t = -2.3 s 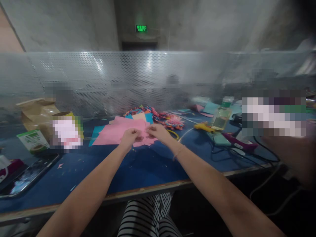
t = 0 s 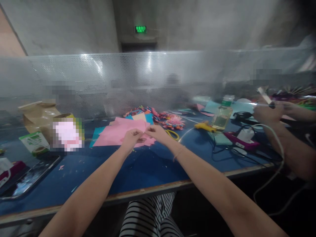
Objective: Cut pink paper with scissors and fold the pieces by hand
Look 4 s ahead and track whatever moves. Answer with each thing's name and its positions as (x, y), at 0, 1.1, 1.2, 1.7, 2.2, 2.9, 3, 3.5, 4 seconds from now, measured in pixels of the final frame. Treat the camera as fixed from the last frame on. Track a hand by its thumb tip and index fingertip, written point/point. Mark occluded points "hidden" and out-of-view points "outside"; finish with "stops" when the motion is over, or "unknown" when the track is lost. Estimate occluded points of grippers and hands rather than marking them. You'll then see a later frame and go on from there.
left hand: (145, 133)/(143, 134) (144, 134)/(142, 136) (143, 132)/(141, 135) (142, 134)/(141, 134) (144, 136)/(145, 133) (145, 136)/(143, 131) (146, 136)/(144, 131) (143, 136)/(143, 131) (139, 137)/(142, 133)

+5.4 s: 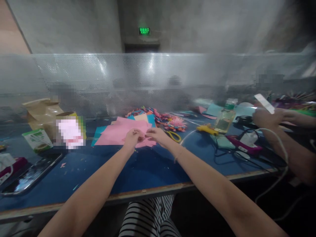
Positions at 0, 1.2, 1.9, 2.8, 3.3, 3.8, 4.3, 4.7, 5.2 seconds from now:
right hand: (147, 135)/(147, 134) (144, 136)/(146, 136) (146, 133)/(149, 134) (151, 132)/(148, 130) (153, 131)/(148, 128) (151, 129)/(146, 129) (149, 128)/(147, 130) (151, 129)/(145, 127) (151, 132)/(145, 128)

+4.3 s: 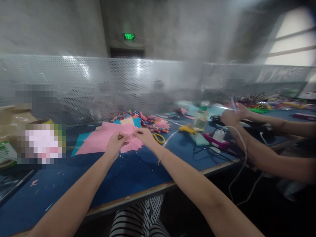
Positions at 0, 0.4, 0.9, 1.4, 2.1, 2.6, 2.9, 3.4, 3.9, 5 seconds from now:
left hand: (129, 136)/(125, 138) (127, 135)/(124, 136) (128, 136)/(124, 137) (131, 137)/(128, 137) (129, 135)/(127, 133) (132, 137)/(129, 135) (131, 136)/(129, 132) stops

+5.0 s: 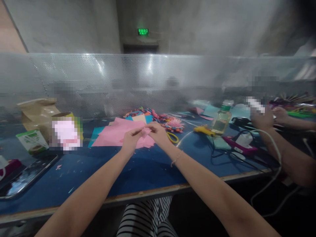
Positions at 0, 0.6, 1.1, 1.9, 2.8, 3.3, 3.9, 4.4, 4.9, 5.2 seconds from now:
left hand: (144, 132)/(144, 128) (144, 132)/(144, 130) (145, 132)/(145, 130) (142, 131)/(142, 129) (145, 132)/(145, 132) (147, 133)/(148, 134) (144, 132)/(144, 132) stops

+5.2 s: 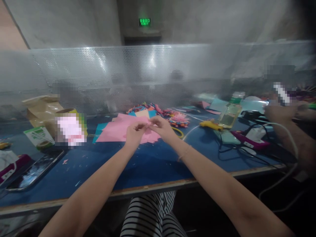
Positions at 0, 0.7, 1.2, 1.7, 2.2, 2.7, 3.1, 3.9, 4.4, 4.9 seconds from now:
right hand: (149, 127)/(150, 122) (148, 126)/(150, 126) (150, 123)/(152, 124) (150, 125)/(152, 126) (150, 125)/(151, 127) (151, 125)/(152, 127) (150, 125)/(154, 126) (148, 127)/(150, 127) (148, 127)/(147, 126) (149, 127)/(149, 129)

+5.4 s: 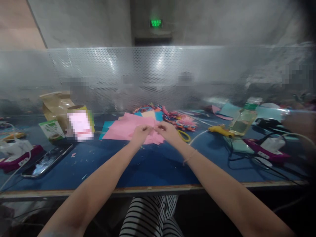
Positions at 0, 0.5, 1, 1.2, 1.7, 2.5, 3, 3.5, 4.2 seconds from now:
left hand: (153, 127)/(153, 131) (151, 125)/(151, 128) (155, 128)/(152, 130) (156, 130)/(153, 130) (156, 130)/(154, 131) (155, 128)/(156, 127) (154, 127)/(155, 123) (154, 127)/(153, 122) (154, 126)/(155, 126)
right hand: (155, 127)/(154, 129) (155, 130)/(150, 130) (162, 124)/(155, 118) (162, 124)/(153, 120) (163, 127)/(154, 124) (159, 128)/(154, 126) (157, 126)/(155, 126) (156, 126)/(154, 125) (158, 125)/(155, 123)

